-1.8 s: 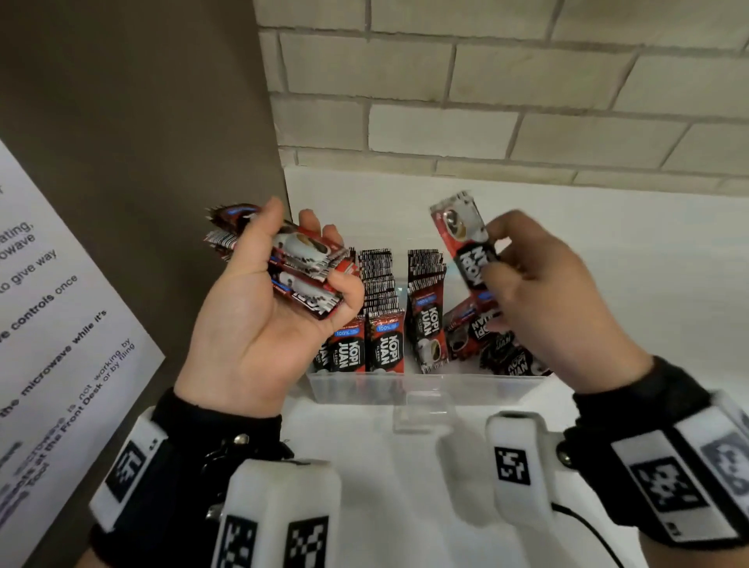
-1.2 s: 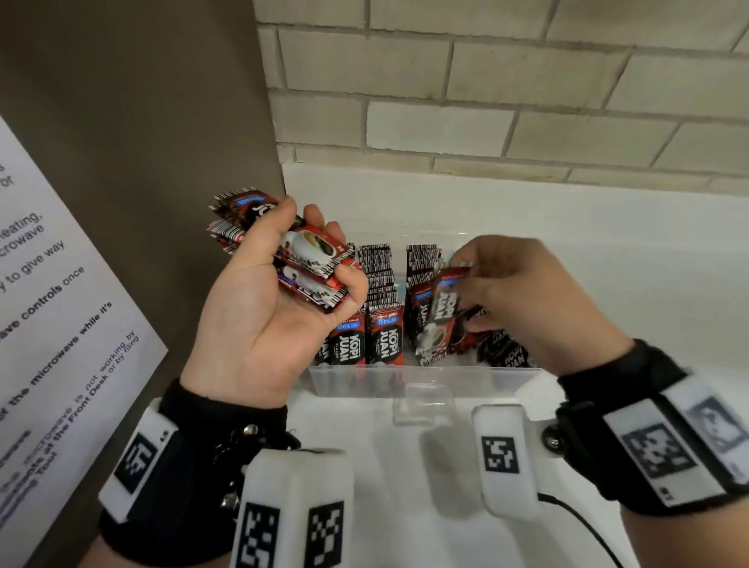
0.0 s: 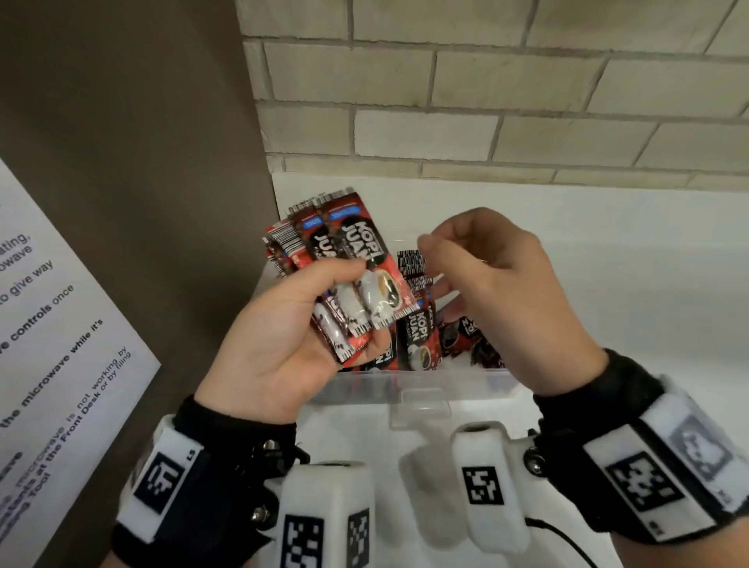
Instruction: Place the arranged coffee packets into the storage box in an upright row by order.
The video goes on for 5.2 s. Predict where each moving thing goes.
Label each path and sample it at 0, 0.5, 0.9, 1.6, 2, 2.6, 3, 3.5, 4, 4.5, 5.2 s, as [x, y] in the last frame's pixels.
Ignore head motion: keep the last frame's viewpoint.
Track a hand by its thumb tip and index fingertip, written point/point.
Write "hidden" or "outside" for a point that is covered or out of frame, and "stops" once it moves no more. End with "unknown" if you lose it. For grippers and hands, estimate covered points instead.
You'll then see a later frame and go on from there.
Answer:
small bunch of red-black coffee packets: [334, 279] [311, 276] [301, 267] [304, 269] [310, 275] [346, 295] [281, 270] [264, 263] [275, 270] [342, 300] [338, 295]
red-black Kopi Juan coffee packet: [367, 258] [458, 269] [422, 333] [420, 329] [417, 331] [417, 335] [417, 338] hidden hidden hidden hidden
red-black Kopi Juan coffee packet: hidden [316, 256] [310, 249] [315, 248] [322, 258] [402, 271] [451, 284] [422, 332] stops
red-black Kopi Juan coffee packet: hidden hidden hidden hidden hidden [360, 288] [288, 261] [271, 254] [284, 263] [385, 273] [409, 253]
left hand: [373, 267]/[373, 255] [339, 252]/[333, 229] [330, 243]/[333, 224] [329, 241]/[344, 246] [331, 250]/[345, 240] [401, 288]/[408, 260] [320, 243]/[316, 225] [302, 233]/[295, 231] [298, 249]/[305, 237] [395, 276]/[405, 262] [410, 323]/[379, 268]
right hand: [411, 243]/[429, 243] [443, 298]/[448, 279] [438, 339]/[441, 344] [430, 343]/[444, 333] [435, 337]/[457, 327] [393, 302]/[409, 292] [441, 308]/[448, 297] [440, 337]/[444, 343] [437, 339]/[445, 337] [384, 302]/[383, 267] [421, 256]/[430, 215]

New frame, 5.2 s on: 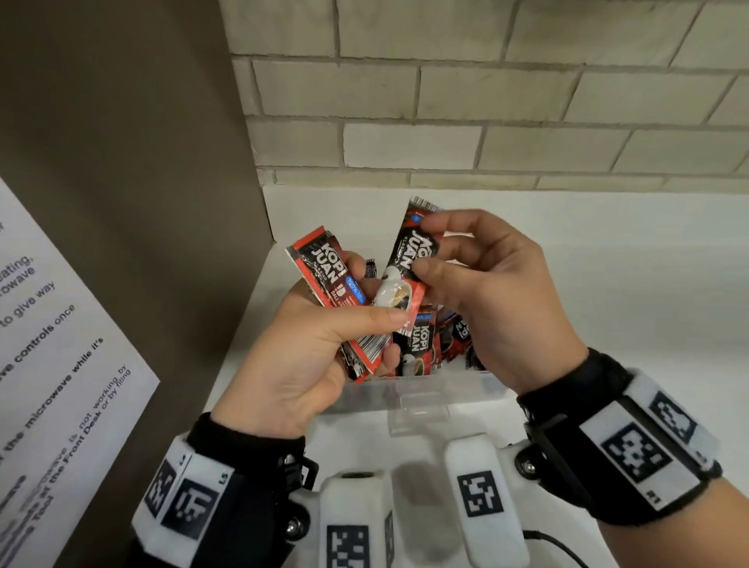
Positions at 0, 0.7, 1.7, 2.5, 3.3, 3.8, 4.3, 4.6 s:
small bunch of red-black coffee packets: [337, 305] [297, 276] [296, 278] [331, 303] [319, 296] [290, 287] [304, 287] [325, 301]
red-black Kopi Juan coffee packet: [406, 262] [424, 338] [419, 338] [414, 346] [414, 346] hidden hidden hidden
red-black Kopi Juan coffee packet: [342, 299] [304, 257] [304, 259] [404, 267] [414, 280] [419, 345] stops
red-black Kopi Juan coffee packet: hidden hidden hidden [330, 295] [319, 289] [292, 279] [312, 276] [350, 274]
left hand: [409, 330]/[376, 277] [313, 247]/[335, 236] [314, 261]/[331, 244] [353, 242]/[369, 264] [368, 265]/[357, 264] [299, 255]/[318, 259] [324, 265]/[334, 259] [365, 278]/[365, 260]
right hand: [416, 264]/[423, 225] [434, 342]/[446, 336] [429, 353]/[438, 340] [413, 277]/[408, 260] [414, 291]/[427, 289] [425, 368]/[431, 357] [434, 354]/[444, 346] [429, 307]/[445, 307]

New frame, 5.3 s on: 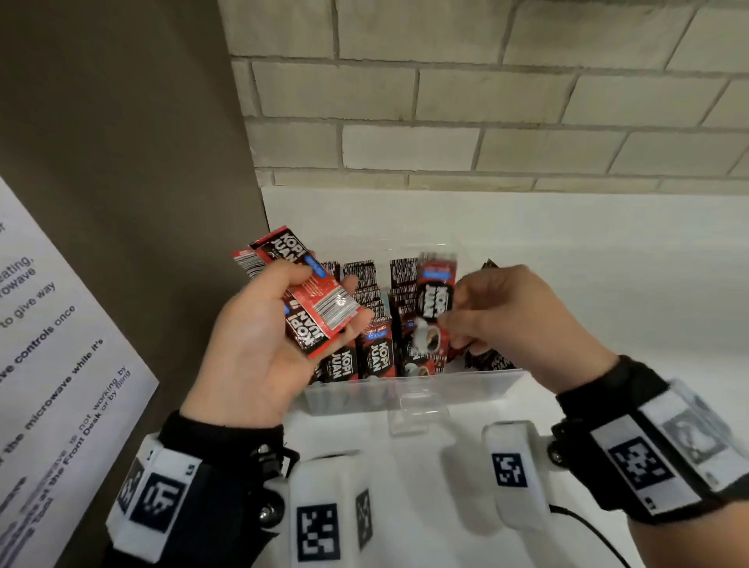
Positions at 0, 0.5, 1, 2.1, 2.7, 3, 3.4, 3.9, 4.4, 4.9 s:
red-black Kopi Juan coffee packet: [433, 307] [421, 348] [416, 346] [418, 355] [418, 355] hidden hidden hidden hidden hidden
red-black Kopi Juan coffee packet: [307, 279] [294, 274] [307, 277] [382, 282] [430, 283] [412, 344] stops
red-black Kopi Juan coffee packet: hidden hidden hidden [322, 301] [288, 295] [287, 275] [280, 270] [305, 270] [390, 282] [407, 276]
left hand: [318, 264]/[327, 255] [303, 258]/[311, 256] [319, 262]/[326, 258] [373, 269]/[379, 262] [279, 247]/[298, 266] [278, 243]/[280, 247] [281, 253]/[276, 248] [311, 261]/[309, 245] [380, 285]/[396, 271] [373, 282]/[352, 269]
right hand: [440, 321]/[456, 321] [438, 361]/[449, 355] [441, 354]/[450, 347] [390, 291]/[387, 263] [434, 302]/[448, 299] [433, 362]/[441, 359] [427, 367]/[441, 355] [422, 310]/[431, 304] [420, 274]/[422, 249] [450, 281]/[457, 257]

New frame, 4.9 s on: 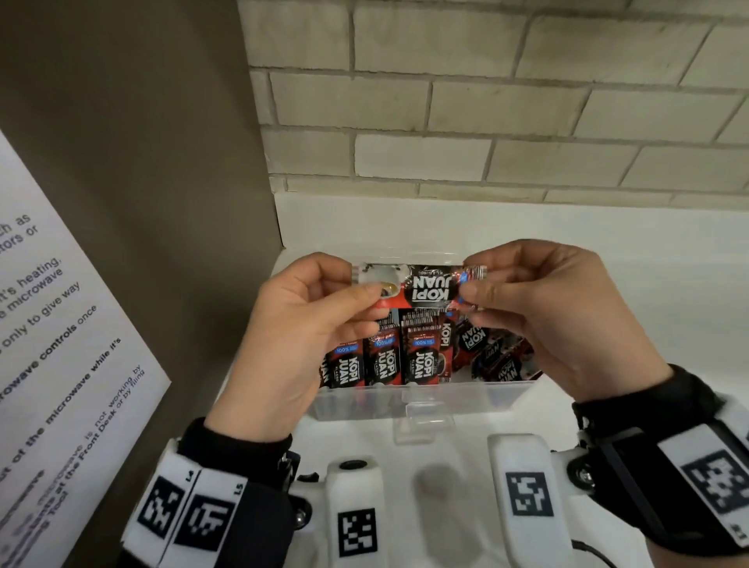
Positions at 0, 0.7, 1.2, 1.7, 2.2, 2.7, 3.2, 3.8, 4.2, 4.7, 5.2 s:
red-black Kopi Juan coffee packet: [419, 287] [445, 327] [430, 358] stops
left hand: [383, 290]/[362, 277] [306, 258]/[293, 245] [304, 260]/[299, 252] [297, 269]/[285, 244] [352, 349]/[351, 312] [342, 337]/[339, 337] [336, 337]/[337, 307] [319, 373]/[349, 324] [313, 377]/[350, 312] [322, 317]/[297, 254] [342, 326]/[354, 281]
right hand: [459, 291]/[467, 268] [447, 331]/[472, 326] [438, 371]/[455, 359] [443, 323]/[452, 312] [357, 389]/[349, 384] [356, 382]/[348, 375] [342, 406]/[341, 410] [340, 419]/[339, 424] [325, 399]/[332, 403] [508, 238]/[505, 248] [454, 310]/[470, 304]

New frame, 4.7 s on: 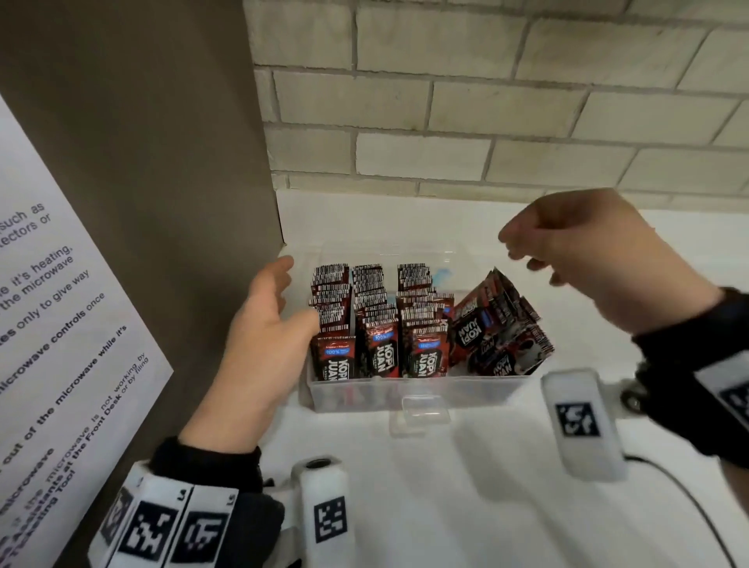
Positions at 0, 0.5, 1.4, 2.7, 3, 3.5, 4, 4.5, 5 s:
thick bunch of red-black coffee packets: [491, 308] [493, 320] [493, 326] [584, 151] [394, 237] [352, 308] [328, 325] [334, 334] [333, 335]
left hand: [321, 310]/[298, 249] [340, 319]/[352, 275] [317, 307]/[318, 260] [387, 289]/[361, 234] [477, 263]/[445, 213] [408, 288]/[321, 203] [357, 305]/[311, 238] [365, 317]/[321, 242] [364, 316]/[323, 241]
right hand: [503, 235]/[500, 245] [451, 306]/[467, 300] [474, 320]/[485, 312] [598, 160]/[625, 138] [435, 275]/[407, 257] [380, 370]/[399, 369] [482, 350]/[458, 324] [508, 367]/[461, 352] [486, 357]/[473, 360]

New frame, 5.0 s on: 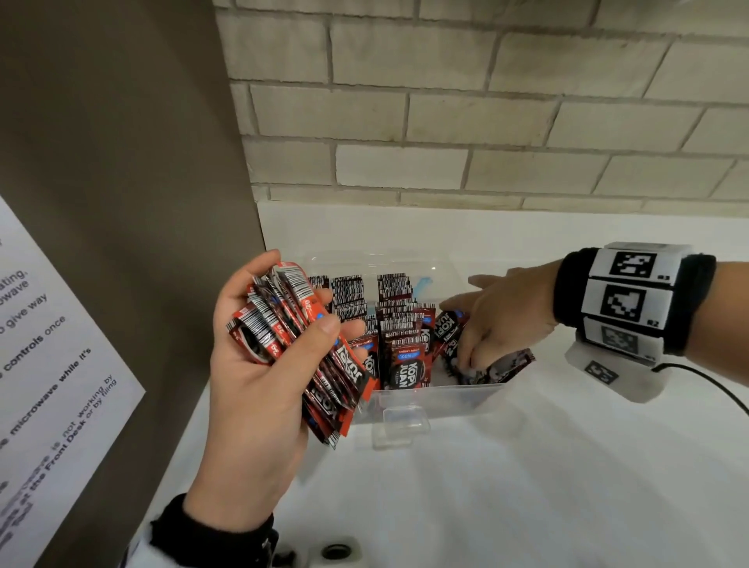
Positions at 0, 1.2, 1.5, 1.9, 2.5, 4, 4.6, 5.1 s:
thick bunch of red-black coffee packets: [304, 351] [306, 360] [304, 360] [369, 365] [380, 387] [358, 393] [345, 371] [327, 345]
loose pile of red-black coffee packets: [482, 357] [496, 313] [479, 341] [479, 341] [482, 334] [496, 355] stops
red-black Kopi Juan coffee packet: hidden hidden hidden [393, 351] [403, 375] [384, 384] [428, 239] [393, 339]
clear plastic storage box: [398, 396] [412, 396] [421, 389] stops
left hand: [335, 332]/[290, 257] [331, 335]/[300, 267] [330, 334]/[293, 263] [396, 349]/[370, 264] [409, 376]/[389, 303] [395, 381]/[387, 314] [353, 312]/[365, 301] [367, 324]/[320, 264]
right hand: [466, 366]/[455, 369] [430, 359]/[410, 341] [448, 315]/[426, 287] [434, 262]/[421, 248] [444, 308]/[449, 308] [453, 256]/[470, 256] [445, 243]/[450, 234] [425, 412]/[418, 346]

